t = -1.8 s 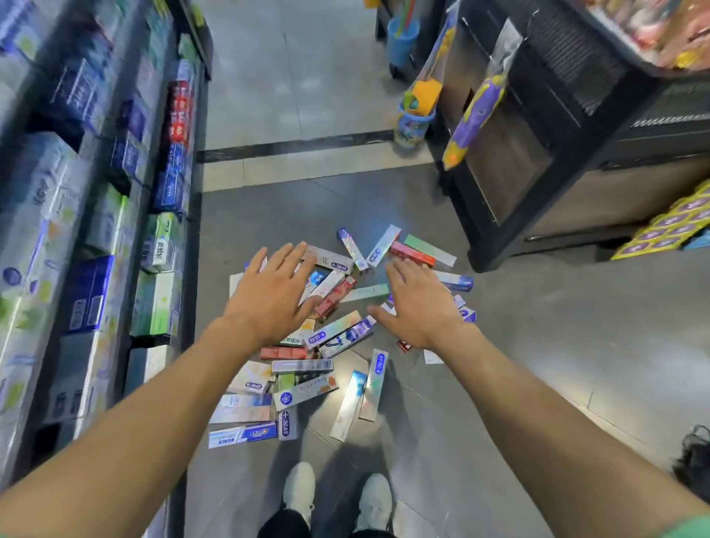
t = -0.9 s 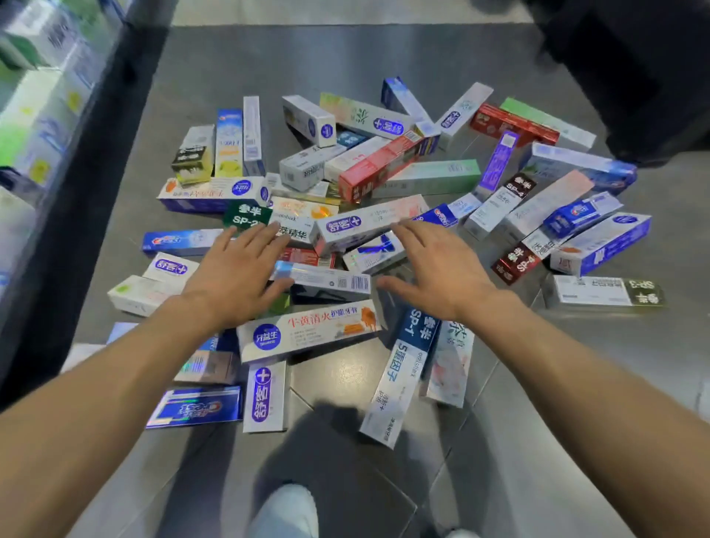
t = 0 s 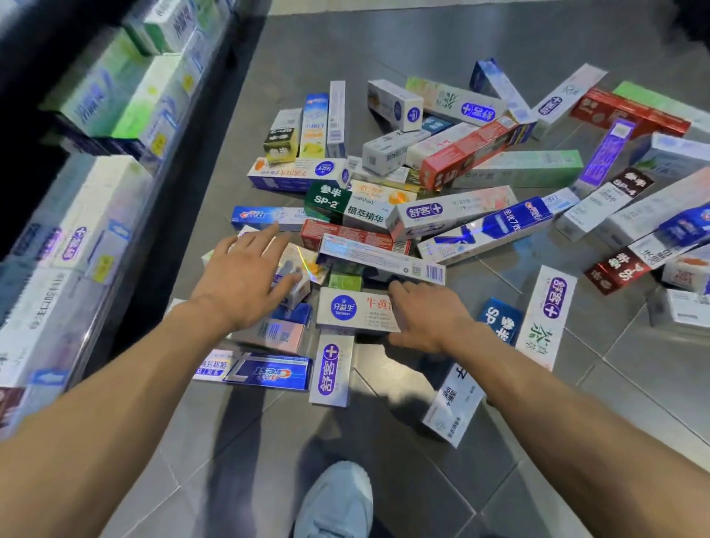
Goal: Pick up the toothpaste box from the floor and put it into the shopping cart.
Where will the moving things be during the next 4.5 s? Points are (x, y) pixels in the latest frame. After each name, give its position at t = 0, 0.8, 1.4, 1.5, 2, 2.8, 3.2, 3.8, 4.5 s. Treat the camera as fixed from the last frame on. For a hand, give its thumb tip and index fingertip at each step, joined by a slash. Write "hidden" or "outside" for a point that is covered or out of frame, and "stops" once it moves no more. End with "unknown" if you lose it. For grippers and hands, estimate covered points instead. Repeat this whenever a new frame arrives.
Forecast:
white and orange toothpaste box with round blue logo: (375, 312) (561, 304) (573, 287) (587, 261) hidden hidden hidden hidden hidden
blue and white Crest 7 toothpaste box: (382, 261) (377, 258) (419, 223) (431, 208) hidden hidden hidden hidden hidden
left hand: (298, 272)/(286, 235) (423, 298)/(425, 256) (436, 234)/(415, 217) (450, 198)/(431, 196) unknown
right hand: (387, 335)/(394, 299) (520, 304)/(542, 289) (532, 274)/(567, 272) (552, 249)/(583, 249) unknown

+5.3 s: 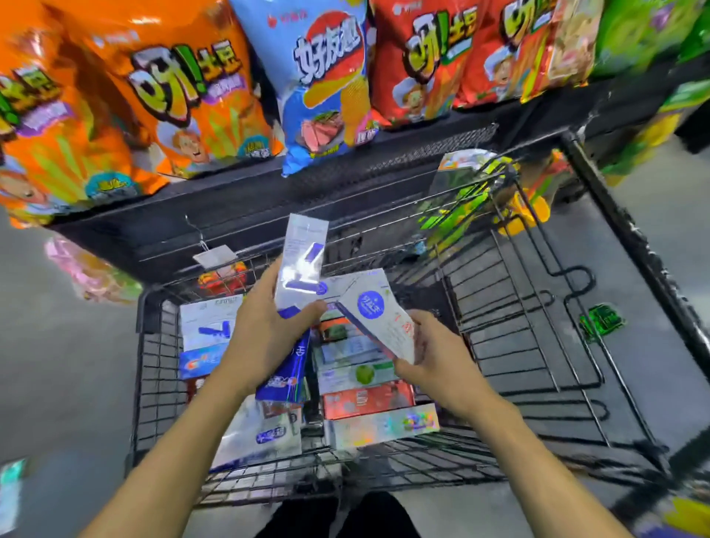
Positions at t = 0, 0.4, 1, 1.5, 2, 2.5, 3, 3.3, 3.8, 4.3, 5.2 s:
white and orange toothpaste box with round blue logo: (385, 323) (372, 355) (368, 374) (371, 374) (371, 374) (371, 374) (371, 374) (371, 374) (371, 374) hidden hidden
blue and white Crest 7 toothpaste box: (293, 308) (306, 324) (308, 357) (333, 350) (375, 344) (356, 295) (350, 279) (360, 282) (360, 282) hidden hidden
left hand: (321, 303)/(310, 261) (327, 326)/(318, 284) (324, 360)/(308, 332) (344, 357)/(333, 323) (382, 360)/(376, 322) (369, 308)/(365, 276) (350, 290)/(354, 267) (340, 295)/(340, 266) (137, 415)/(111, 370) outside outside
right hand: (394, 366)/(392, 319) (371, 373)/(368, 334) (379, 383)/(362, 355) (387, 358)/(380, 336) (427, 337)/(428, 313) (425, 327)/(427, 303) (417, 330)/(419, 301) (397, 317)/(402, 284) (242, 357)/(232, 298) outside outside

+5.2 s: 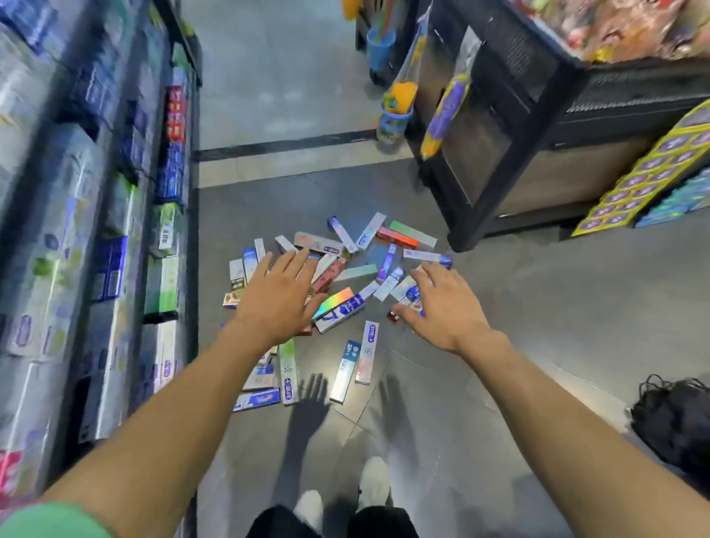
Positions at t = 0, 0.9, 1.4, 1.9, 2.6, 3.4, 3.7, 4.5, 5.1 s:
white and teal SP-1 toothpaste box: (345, 372) (345, 372) (345, 372) (345, 372) (354, 360) (562, 209) outside hidden hidden
white and pink tea toothpaste box with purple logo: (367, 352) (367, 352) (367, 353) (370, 354) (383, 350) (676, 230) outside hidden hidden
left hand: (326, 291)/(315, 255) (323, 350)/(317, 331) (325, 367)/(318, 349) (337, 370)/(329, 354) (357, 362)/(349, 360) (646, 209)/(526, 202) unknown
right hand: (394, 303)/(415, 270) (358, 362)/(371, 345) (359, 364)/(371, 355) (366, 369)/(374, 366) (376, 370)/(385, 357) (648, 304)/(663, 257) unknown

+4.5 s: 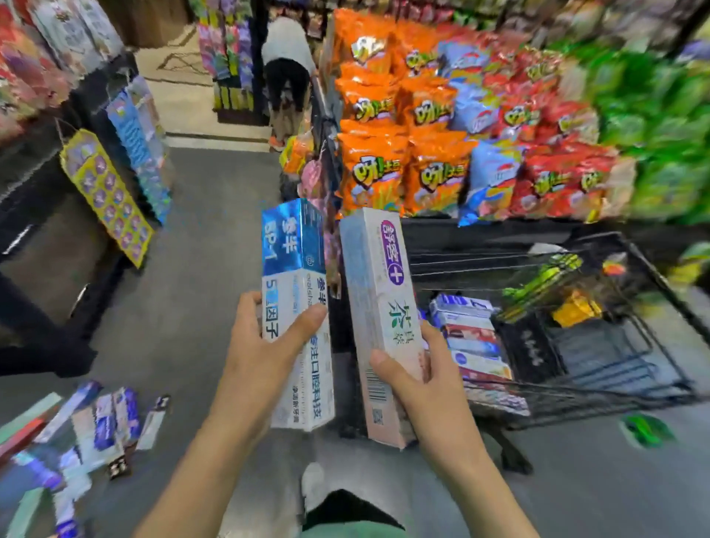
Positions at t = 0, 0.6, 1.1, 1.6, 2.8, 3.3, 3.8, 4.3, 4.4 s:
white and teal SP-1 toothpaste box: (297, 314) (477, 316) (489, 305) (453, 343) (415, 378) stops
white and pink tea toothpaste box with purple logo: (384, 327) (595, 349) (585, 313) (537, 318) (478, 323) (413, 350) (401, 359) (409, 348) (409, 348)
left hand: (322, 311)/(294, 301) (496, 320)/(461, 304) (492, 324)/(481, 299) (457, 355)/(447, 336) (395, 341)/(382, 332) (373, 347)/(359, 332) (374, 350)/(360, 333) (356, 343)/(330, 330) (341, 342)/(314, 328)
right hand: (373, 358)/(391, 322) (582, 374)/(588, 356) (582, 339)/(586, 320) (542, 344)/(544, 325) (492, 349)/(490, 328) (431, 364)/(424, 341) (412, 370)/(409, 351) (399, 327)/(395, 312) (383, 322)/(381, 307)

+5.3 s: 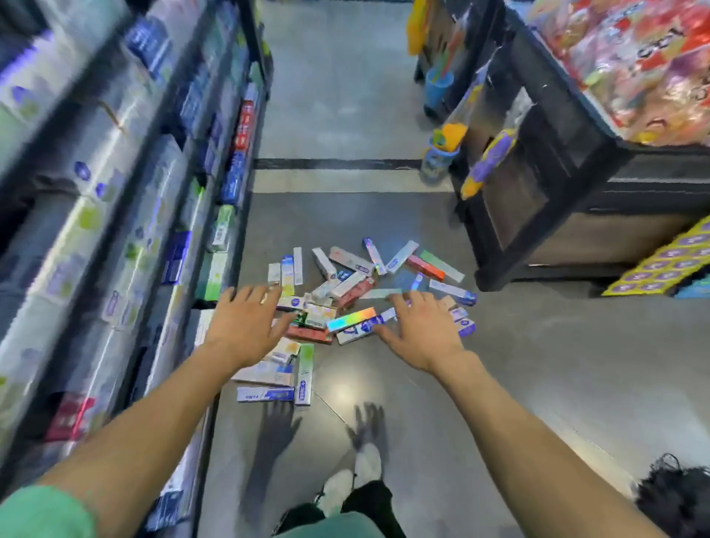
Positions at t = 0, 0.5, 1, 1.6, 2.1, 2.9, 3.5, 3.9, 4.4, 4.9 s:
pale pink iridescent toothpaste box: (262, 376) (262, 376) (262, 376) (254, 382) (257, 382) (303, 377) (276, 363) (261, 330) (273, 235) (380, 245)
blue Crest toothpaste box with white end: (265, 394) (265, 394) (265, 394) (265, 394) (265, 394) (269, 394) (250, 375) (230, 347) (216, 275) (285, 258)
left hand: (292, 314)/(274, 296) (237, 361)/(220, 350) (243, 384)/(230, 374) (241, 407)/(229, 398) (243, 411)/(232, 403) (273, 385)/(259, 393) (255, 366)/(247, 368) (238, 335)/(229, 334) (234, 242)/(211, 221) (315, 209)/(291, 165)
right hand: (375, 323)/(394, 300) (294, 353)/(306, 334) (275, 371)/(278, 352) (264, 388)/(267, 372) (261, 381)/(268, 370) (306, 382)/(307, 375) (276, 369)/(279, 355) (268, 341)/(270, 323) (286, 252)/(291, 189) (374, 268)/(413, 176)

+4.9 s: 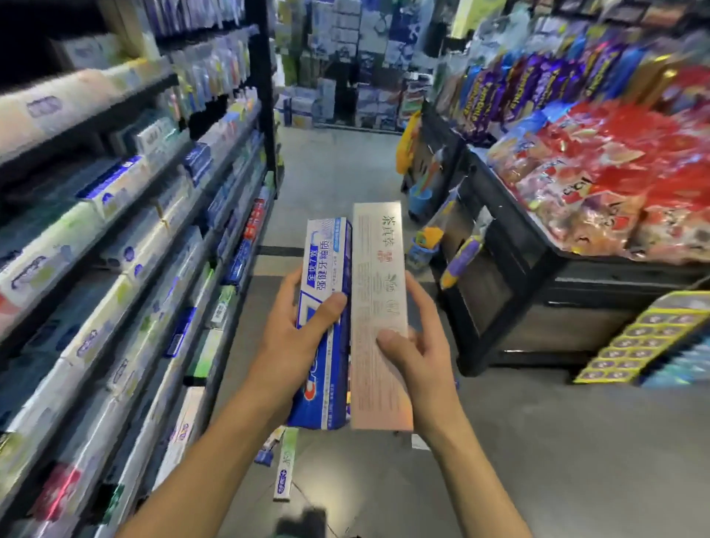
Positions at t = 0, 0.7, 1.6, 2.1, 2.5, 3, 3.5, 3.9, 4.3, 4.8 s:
pale pink iridescent toothpaste box: (379, 316) hidden hidden outside outside outside outside stops
blue Crest toothpaste box with white end: (322, 323) outside hidden outside outside outside outside outside outside outside
left hand: (343, 295)/(327, 269) outside unknown

